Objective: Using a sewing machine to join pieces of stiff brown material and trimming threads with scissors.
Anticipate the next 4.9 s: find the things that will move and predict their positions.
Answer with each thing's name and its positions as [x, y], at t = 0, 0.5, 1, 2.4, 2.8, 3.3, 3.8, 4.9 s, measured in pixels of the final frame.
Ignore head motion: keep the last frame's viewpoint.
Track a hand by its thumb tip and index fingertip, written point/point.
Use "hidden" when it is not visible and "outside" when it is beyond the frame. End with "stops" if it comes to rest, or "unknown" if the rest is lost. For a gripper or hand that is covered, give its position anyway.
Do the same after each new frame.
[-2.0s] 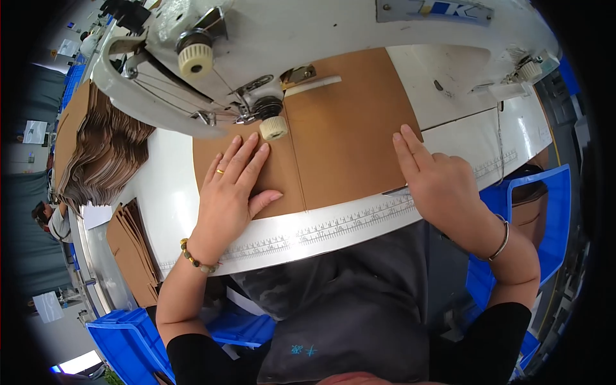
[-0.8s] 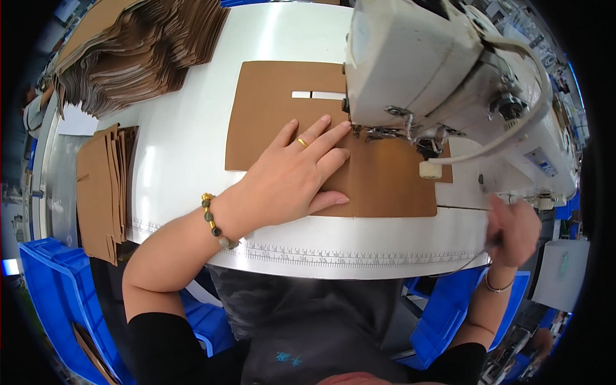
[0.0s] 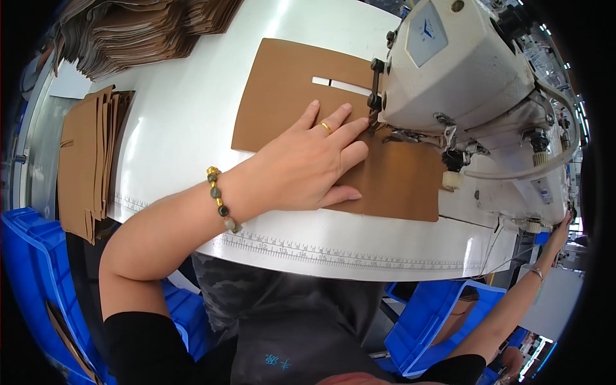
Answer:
brown slotted panel: [351, 133] [348, 135] [347, 135] [351, 136] [349, 133] [350, 130] [352, 127] [279, 190]
left hand: [350, 191]/[354, 146] [349, 190]/[351, 144] [348, 190]/[350, 142] [346, 148]/[351, 116] [346, 145]/[350, 113] [349, 140]/[350, 109] [352, 138]/[350, 107] [254, 221]/[256, 172]
right hand: [568, 211]/[565, 210] [564, 220]/[560, 217] [561, 223]/[554, 218] [378, 189]/[360, 152] [375, 188]/[360, 153] [373, 182]/[362, 152] [376, 182]/[364, 149] [366, 201]/[368, 185]

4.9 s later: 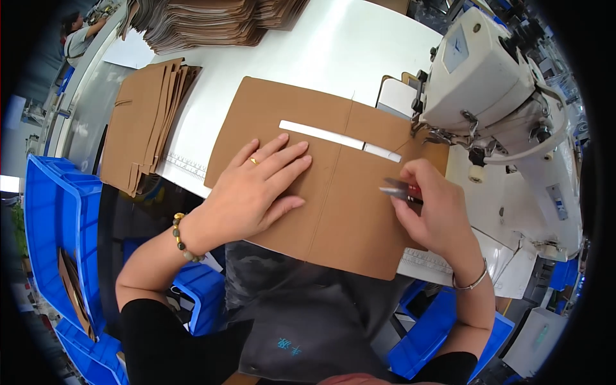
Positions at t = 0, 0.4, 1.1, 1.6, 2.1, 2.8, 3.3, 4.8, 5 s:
brown slotted panel: [325, 175] [326, 181] [323, 182] [322, 183] [323, 183] [320, 180] [323, 179] [198, 89] [200, 87]
red-handled thread snips: [404, 192] [370, 177] [353, 186] [344, 189] [343, 189] [359, 173] [360, 173] [396, 186] [395, 186]
left hand: [297, 201]/[307, 155] [325, 175]/[319, 164] [316, 172]/[309, 168] [326, 175]/[322, 169] [320, 182]/[317, 177] [204, 224]/[204, 220] [280, 286]/[283, 267] [126, 155]/[146, 151] [128, 156]/[147, 152]
right hand: [400, 196]/[404, 181] [366, 186]/[374, 175] [349, 196]/[363, 188] [344, 198]/[356, 191] [343, 197]/[355, 192] [356, 176]/[366, 177] [356, 176]/[369, 173] [370, 201]/[382, 174] [369, 199]/[383, 174]

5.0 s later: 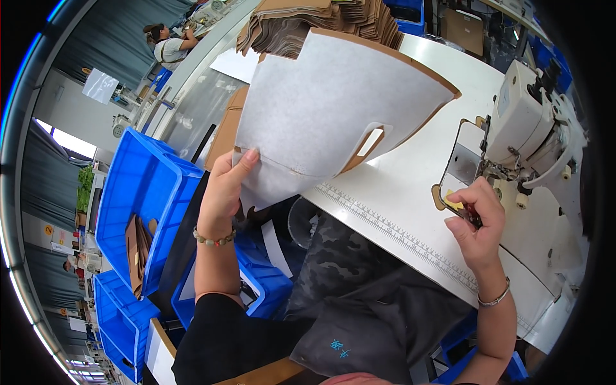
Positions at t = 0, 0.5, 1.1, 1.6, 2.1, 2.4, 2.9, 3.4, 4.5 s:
brown slotted panel: [322, 111] [329, 65] [259, 126] [243, 123] [249, 125] [263, 124] stops
brown slotted panel: hidden hidden outside outside outside outside outside [391, 78] [460, 188]
red-handled thread snips: [462, 211] [458, 200] [450, 200] [447, 203] [442, 206] [436, 211] [430, 214] [418, 232] [508, 258]
left hand: [251, 151]/[266, 152] [226, 50]/[230, 40] [209, 152]/[219, 147] [203, 153]/[209, 149] [218, 155]/[214, 147] [281, 43]/[271, 36] outside [379, 166]/[381, 165] [425, 228]/[441, 190]
right hand: [441, 219]/[454, 201] [443, 203]/[452, 193] [436, 205]/[444, 195] [435, 206]/[443, 196] [430, 211]/[437, 199] [426, 217]/[434, 204] [425, 219]/[434, 210] [424, 217]/[431, 201] [516, 260]/[519, 240]

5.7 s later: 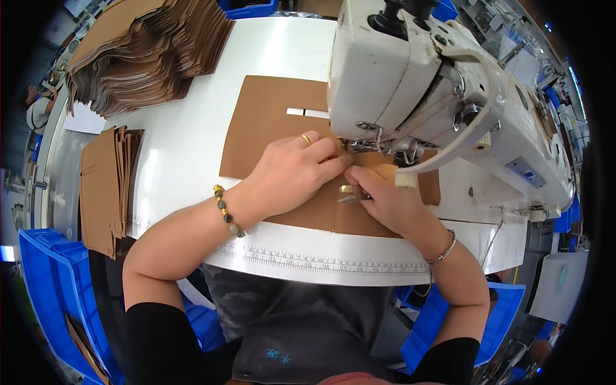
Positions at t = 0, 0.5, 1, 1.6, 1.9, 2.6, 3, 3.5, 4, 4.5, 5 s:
brown slotted panel: [332, 159] [327, 157] [322, 157] [330, 155] [324, 155] [320, 156] [321, 156] [321, 156] [326, 152] [337, 158] [341, 157]
red-handled thread snips: [354, 194] [356, 209] [359, 209] [368, 201] hidden hidden hidden hidden hidden [371, 194] [351, 207]
left hand: [325, 170]/[337, 157] [324, 169]/[331, 160] [309, 143]/[303, 135] [337, 205]/[336, 152] [342, 201]/[339, 149] [343, 200]/[338, 149] [342, 198]/[338, 148] [340, 196]/[337, 148] [340, 197]/[336, 150] [340, 203]/[336, 146] [333, 203]/[332, 150]
right hand: [358, 190]/[351, 177] [368, 198]/[354, 173] [370, 198]/[356, 175] [374, 192]/[363, 172] [551, 194]/[547, 189] [580, 192]/[581, 198] [571, 200]/[570, 205] [567, 205]/[562, 202] [560, 208]/[553, 202] [382, 180]/[368, 155] [357, 204]/[340, 180]

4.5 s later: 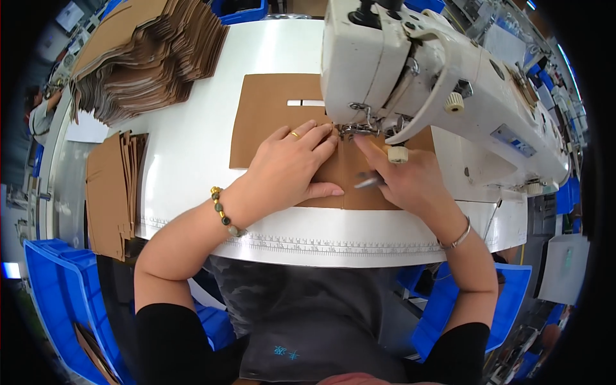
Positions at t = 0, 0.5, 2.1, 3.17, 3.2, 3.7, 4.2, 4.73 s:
brown slotted panel: [335, 146] [335, 146] [276, 196] [269, 212] [269, 213] [271, 211] [268, 210] [278, 196]
red-handled thread snips: [371, 180] [352, 194] [371, 195] [282, 213] [281, 213] [283, 213] [296, 185] [312, 174]
left hand: [341, 190]/[334, 136] [334, 190]/[330, 140] [267, 256]/[260, 196] [255, 209]/[252, 203] [254, 209]/[252, 203] unknown
right hand: [380, 167]/[364, 143] [358, 191]/[340, 169] [361, 201]/[361, 183] [288, 223]/[293, 210] [289, 223]/[294, 210] [287, 220]/[294, 210] [294, 192]/[305, 185] [307, 179]/[318, 175]

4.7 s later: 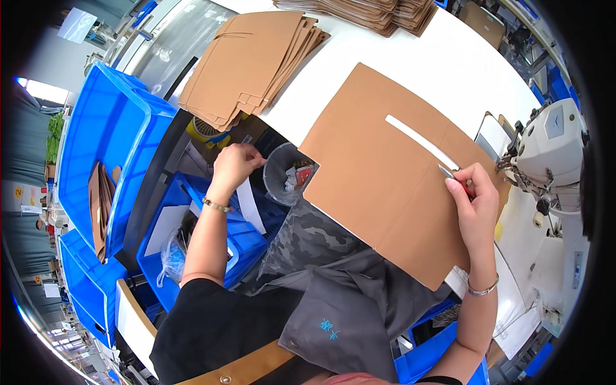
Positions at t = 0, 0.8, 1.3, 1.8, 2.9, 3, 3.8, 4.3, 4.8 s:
brown slotted panel: [399, 173] [203, 41] [262, 55] stops
brown slotted panel: hidden hidden hidden outside [412, 87] [404, 106] [462, 159] [493, 178] [483, 173]
red-handled thread snips: [457, 180] [469, 175] [463, 177] [445, 189] [420, 216] [422, 214] [484, 244] [503, 268] [481, 197]
left hand: [260, 158]/[258, 160] [134, 53]/[141, 48] [228, 52]/[208, 36] outside [405, 162]/[407, 160] [399, 182]/[401, 178] [420, 209]/[445, 166] [444, 218]/[473, 184] [466, 177]/[477, 171]
right hand: [452, 180]/[460, 184] [464, 175]/[471, 177] [454, 179]/[463, 178] [436, 191]/[451, 181] [439, 205]/[446, 187] [440, 205]/[446, 185] [492, 245]/[497, 233] [509, 252]/[515, 248] [489, 190]/[489, 189]

